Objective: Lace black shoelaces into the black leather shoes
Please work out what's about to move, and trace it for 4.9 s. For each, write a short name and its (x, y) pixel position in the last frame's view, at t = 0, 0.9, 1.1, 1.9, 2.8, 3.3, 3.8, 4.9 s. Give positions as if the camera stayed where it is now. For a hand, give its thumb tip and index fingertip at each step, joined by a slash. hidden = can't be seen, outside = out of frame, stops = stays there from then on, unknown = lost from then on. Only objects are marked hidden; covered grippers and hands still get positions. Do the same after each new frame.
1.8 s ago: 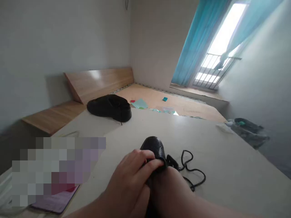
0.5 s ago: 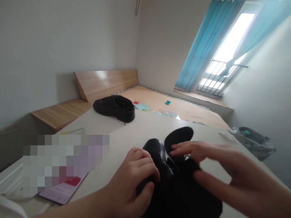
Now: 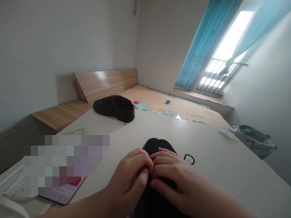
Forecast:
black leather shoe: (152, 182) (148, 168) (148, 170) (154, 183) (146, 176) (150, 178) (153, 174) (97, 123)
black insole: hidden (170, 161) (171, 162) (177, 166) (170, 162) (168, 166) (157, 152) (97, 109)
black shoelace: (189, 159) (189, 159) (189, 159) (188, 173) (161, 163) (161, 168) (166, 161) hidden
left hand: (146, 168)/(149, 178) (148, 169)/(157, 169) (149, 168)/(157, 170) (153, 191)/(164, 177) (152, 167)/(151, 173) (160, 178)/(158, 175) (152, 181)/(162, 155) (149, 199)/(172, 182)
right hand: (153, 182)/(150, 191) (185, 187)/(172, 186) unknown

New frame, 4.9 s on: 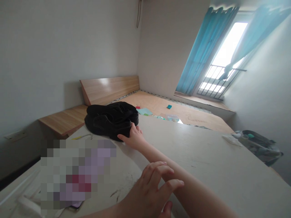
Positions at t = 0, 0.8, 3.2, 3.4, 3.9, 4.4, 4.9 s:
black leather shoe: (125, 111) (124, 111) (159, 164) (160, 166) (164, 179) (170, 179) (175, 177)
black insole: hidden hidden (170, 166) (170, 166) (169, 165) (201, 159) (166, 143)
black shoelace: hidden hidden hidden (185, 155) (196, 172) stops
left hand: (159, 201)/(181, 184) (164, 195)/(177, 182) (149, 162)/(153, 160) (149, 169)/(153, 160) (159, 172)/(158, 154) (159, 173)/(161, 154) (157, 154)/(156, 160)
right hand: (120, 134)/(126, 125) (133, 118)/(135, 115) unknown

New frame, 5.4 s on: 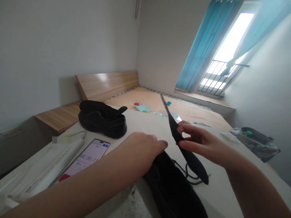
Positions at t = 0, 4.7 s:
black leather shoe: (170, 185) (172, 204)
left hand: (150, 152)/(159, 154) (143, 186)/(159, 148)

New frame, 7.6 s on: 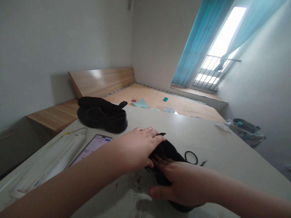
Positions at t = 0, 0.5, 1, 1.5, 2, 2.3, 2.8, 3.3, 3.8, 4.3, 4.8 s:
black leather shoe: (166, 162) (176, 184) (170, 180) (167, 176) stops
black shoelace: (192, 159) (192, 159) (192, 159) (195, 149) (174, 124) (169, 114) (160, 109) (168, 142) (195, 148) (187, 146) (200, 161)
left hand: (151, 166)/(164, 141) (162, 156)/(162, 155) (167, 186)/(163, 192) (190, 157)/(192, 152) (164, 98)/(159, 112) (153, 90)/(153, 102) (105, 69)/(97, 65) unknown
right hand: (151, 196)/(150, 159) (144, 184)/(154, 174) (191, 164)/(183, 150) (182, 137)/(181, 142) (177, 117)/(170, 119) (185, 111)/(182, 116) (212, 114)/(207, 113) (203, 109)/(198, 111) (176, 127)/(179, 137) (179, 131)/(170, 119) (167, 143)/(164, 146)

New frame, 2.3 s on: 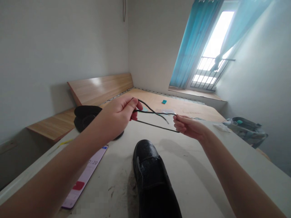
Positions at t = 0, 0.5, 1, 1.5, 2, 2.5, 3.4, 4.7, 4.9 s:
black shoelace: (155, 120) (150, 114) (163, 146) (176, 153) (170, 151) (182, 165) (183, 169) (174, 166) (175, 165)
left hand: (138, 98)/(140, 109) (91, 82)/(83, 80) unknown
right hand: (176, 114)/(174, 120) (206, 115)/(202, 115) (195, 111)/(191, 113) (163, 132)/(168, 142) (167, 136)/(159, 124) (155, 148)/(154, 152) (172, 161)/(174, 162) (156, 145)/(159, 155) (156, 139)/(162, 149)

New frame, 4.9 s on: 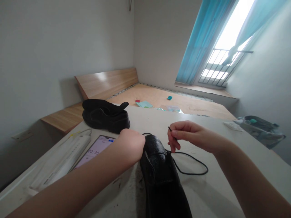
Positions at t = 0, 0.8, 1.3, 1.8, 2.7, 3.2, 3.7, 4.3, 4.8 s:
black shoelace: (190, 162) (190, 162) (189, 162) (173, 152) (149, 148) (151, 153) (156, 153) (155, 155) (155, 156)
left hand: (146, 149)/(141, 149) (146, 151)/(143, 144) (145, 142)/(142, 139) (153, 115)/(160, 118) (140, 151)/(126, 164) (141, 146)/(136, 156) (146, 152)/(145, 154) (138, 152)/(137, 161) (140, 152)/(145, 153)
right hand: (168, 134)/(174, 145) (166, 137)/(167, 147) (166, 139)/(168, 148) (162, 138)/(155, 142) (147, 154)/(150, 164) (146, 143)/(152, 153) (152, 156)/(146, 157) (153, 160)/(145, 159) (152, 161)/(145, 161)

